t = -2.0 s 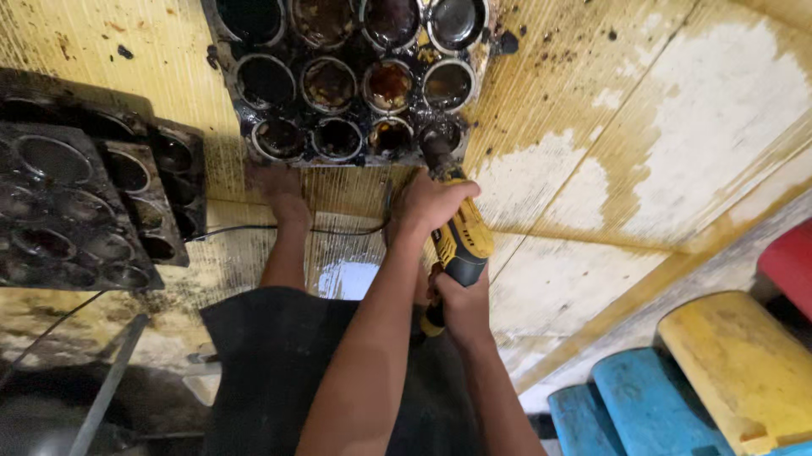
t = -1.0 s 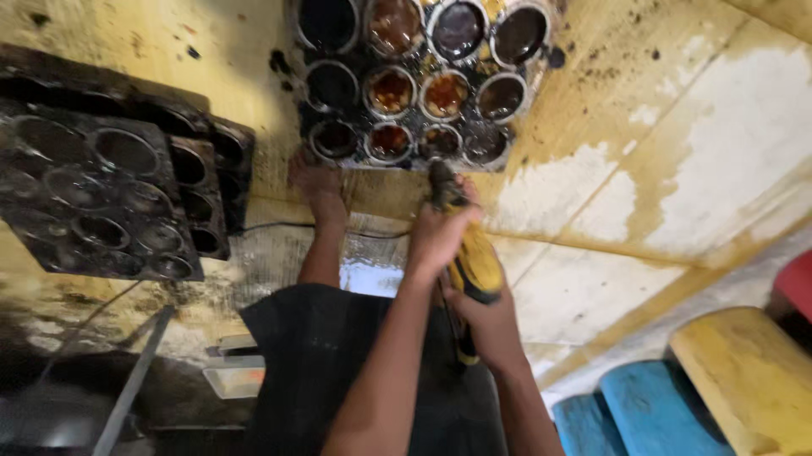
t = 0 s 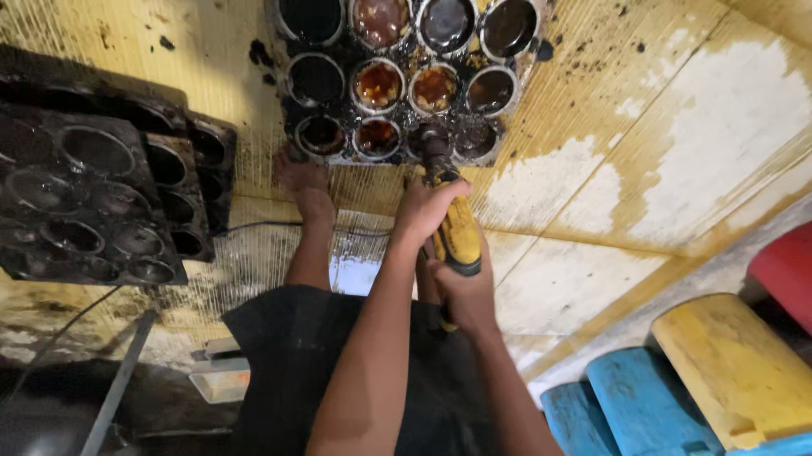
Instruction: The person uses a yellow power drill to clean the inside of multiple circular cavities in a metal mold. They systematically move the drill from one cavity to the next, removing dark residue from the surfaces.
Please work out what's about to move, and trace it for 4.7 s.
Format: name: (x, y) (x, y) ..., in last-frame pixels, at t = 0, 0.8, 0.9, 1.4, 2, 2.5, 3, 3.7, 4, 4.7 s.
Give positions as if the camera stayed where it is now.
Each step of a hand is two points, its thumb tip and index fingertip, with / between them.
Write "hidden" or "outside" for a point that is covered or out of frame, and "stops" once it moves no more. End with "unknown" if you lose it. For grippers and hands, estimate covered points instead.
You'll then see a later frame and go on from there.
yellow power drill: (457, 231) (457, 225) (460, 236) (437, 236) (414, 232) (420, 229) (416, 221) (412, 218) (374, 236) (344, 229)
left hand: (469, 190)/(462, 195) (469, 192)/(462, 194) (470, 192)/(457, 195) (451, 207)/(440, 212) (417, 188)/(414, 197) (421, 188)/(416, 196) (413, 180)/(411, 194) (420, 187)/(411, 198) (378, 190)/(383, 186) (347, 176)/(348, 172)
right hand: (435, 265)/(458, 229) (429, 261)/(440, 238) (436, 263)/(441, 241) (411, 281)/(429, 252) (384, 270)/(406, 218) (392, 269)/(414, 225) (387, 260)/(406, 211) (382, 262)/(402, 226) (339, 286)/(380, 223) (306, 272)/(330, 224)

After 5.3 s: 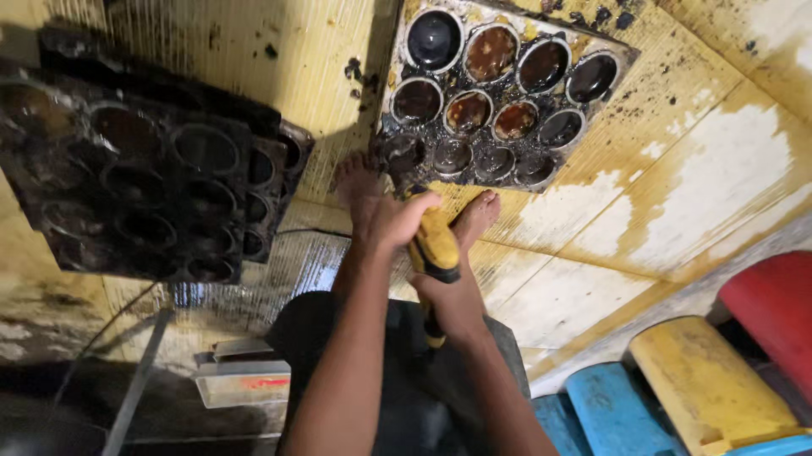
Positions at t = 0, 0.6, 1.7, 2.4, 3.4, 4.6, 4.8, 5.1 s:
yellow power drill: (434, 241) (431, 241) (438, 236) (426, 230) (440, 197) (459, 180) (454, 197) (452, 190)
left hand: (439, 195)/(432, 197) (440, 200)/(415, 194) (441, 194)/(436, 188) (437, 190)/(372, 152) (449, 144)/(441, 154) (461, 137)/(459, 148) (462, 146)/(457, 156) (462, 149)/(454, 159)
right hand: (411, 274)/(430, 227) (399, 272)/(428, 225) (417, 271)/(435, 219) (395, 262)/(419, 227) (419, 244)/(452, 182) (442, 237)/(473, 168) (436, 242)/(462, 183) (426, 240)/(455, 192)

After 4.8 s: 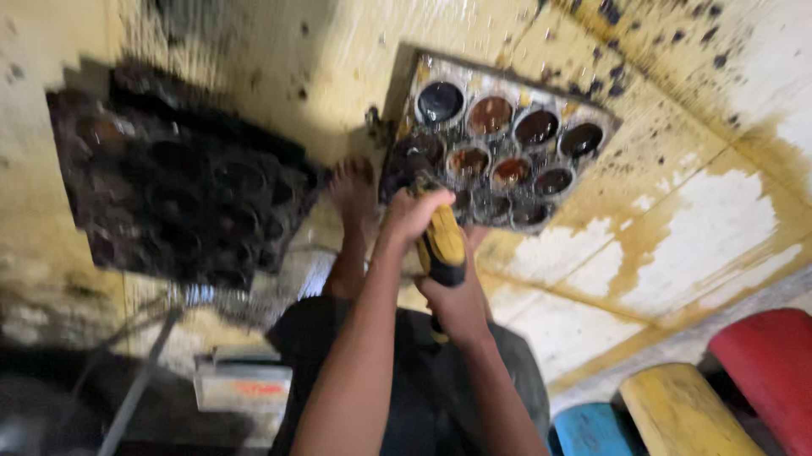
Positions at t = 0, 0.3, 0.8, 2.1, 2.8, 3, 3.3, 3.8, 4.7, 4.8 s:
yellow power drill: (441, 238) (440, 232) (437, 216) (489, 238) (492, 235) (493, 235) (489, 240) (482, 248) (540, 252) (539, 252)
left hand: (450, 194)/(446, 201) (451, 197)/(444, 203) (450, 185)/(434, 193) (500, 201)/(482, 212) (499, 200)/(485, 211) (496, 200)/(482, 209) (502, 204)/(490, 211) (501, 210)/(481, 215) (554, 215)/(523, 221) (553, 217)/(525, 220)
right hand: (424, 279)/(449, 226) (414, 277)/(442, 236) (407, 262)/(421, 237) (469, 274)/(488, 241) (476, 279)/(495, 227) (477, 280)/(490, 228) (466, 278)/(497, 233) (458, 279)/(475, 252) (515, 287)/(549, 258) (520, 284)/(550, 241)

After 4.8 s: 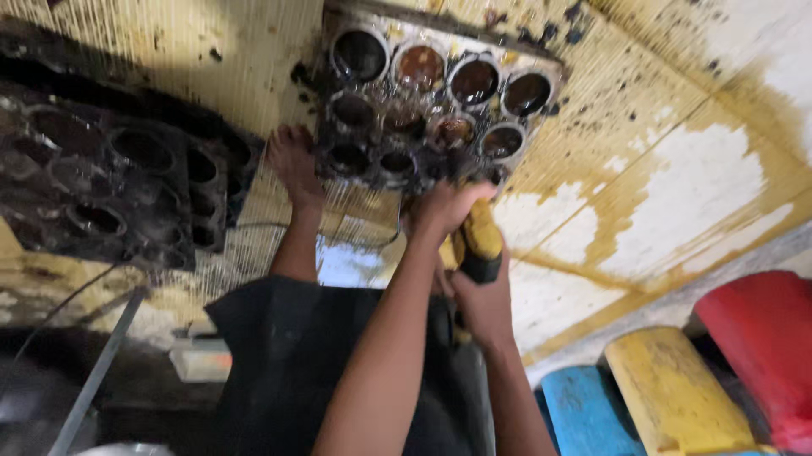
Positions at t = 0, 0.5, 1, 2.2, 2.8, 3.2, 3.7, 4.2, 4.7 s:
yellow power drill: (478, 233) (473, 230) (481, 231) (456, 238) (466, 235) (461, 241) (503, 239) (509, 238) (502, 234)
left hand: (491, 193)/(469, 198) (480, 189)/(467, 200) (481, 184)/(465, 191) (473, 199)/(452, 208) (470, 196)/(450, 204) (474, 203)/(454, 212) (517, 199)/(497, 199) (519, 198)/(496, 206) (507, 194)/(489, 200)
right hand: (452, 272)/(485, 221) (451, 270)/(475, 233) (457, 269)/(475, 239) (427, 275)/(431, 254) (443, 270)/(450, 240) (440, 284)/(459, 253) (482, 279)/(503, 246) (482, 269)/(488, 261) (484, 271)/(507, 230)

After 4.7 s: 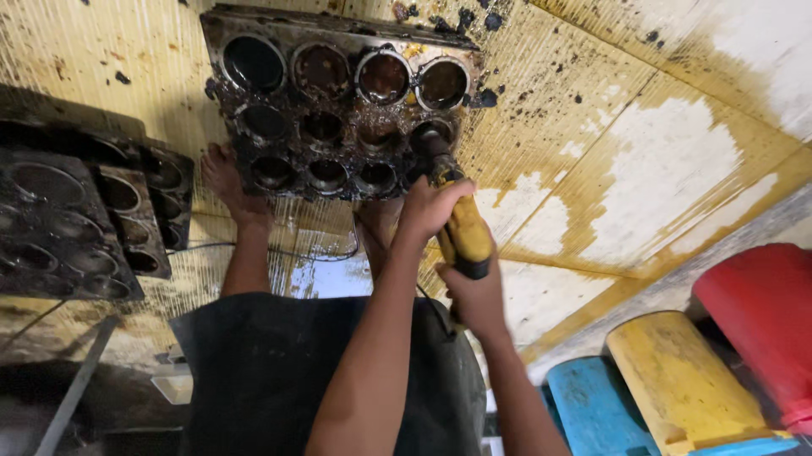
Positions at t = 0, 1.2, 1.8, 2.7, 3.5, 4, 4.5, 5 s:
yellow power drill: (464, 228) (476, 188) (477, 183) (494, 179) (440, 175) (437, 170) (454, 167) (429, 166)
left hand: (468, 185)/(454, 192) (479, 140)/(473, 154) (484, 129)/(476, 145) (494, 137)/(481, 154) (443, 119)/(442, 131) (456, 122)/(452, 139) (457, 104)/(449, 125) (433, 107)/(433, 125)
right hand: (442, 269)/(469, 223) (451, 236)/(468, 206) (453, 226)/(467, 205) (465, 230)/(473, 219) (405, 224)/(458, 166) (395, 211)/(430, 185) (426, 209)/(432, 192) (404, 213)/(434, 166)

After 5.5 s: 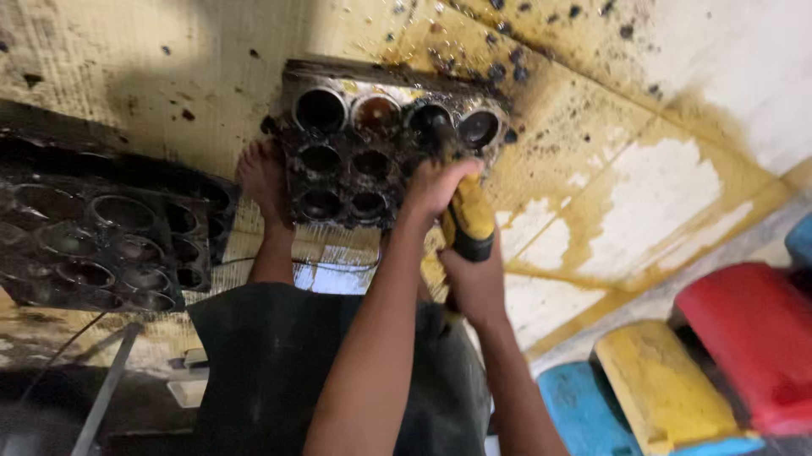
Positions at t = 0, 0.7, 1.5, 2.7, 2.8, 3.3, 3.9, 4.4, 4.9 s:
yellow power drill: (468, 212) (473, 214) (481, 210) (478, 226) (463, 247) (407, 207) (433, 203) (429, 210) (421, 211)
left hand: (471, 168)/(463, 179) (470, 162)/(459, 180) (486, 165)/(464, 178) (488, 181)/(467, 195) (473, 195)/(459, 205) (414, 150)/(410, 168) (428, 150)/(419, 168) (424, 152)/(424, 167) (428, 166)/(421, 183)
right hand: (443, 256)/(465, 218) (444, 257)/(459, 224) (452, 246)/(457, 238) (446, 254)/(451, 250) (432, 272)/(444, 251) (378, 245)/(398, 201) (410, 248)/(423, 224) (407, 249)/(424, 197) (392, 257)/(414, 222)

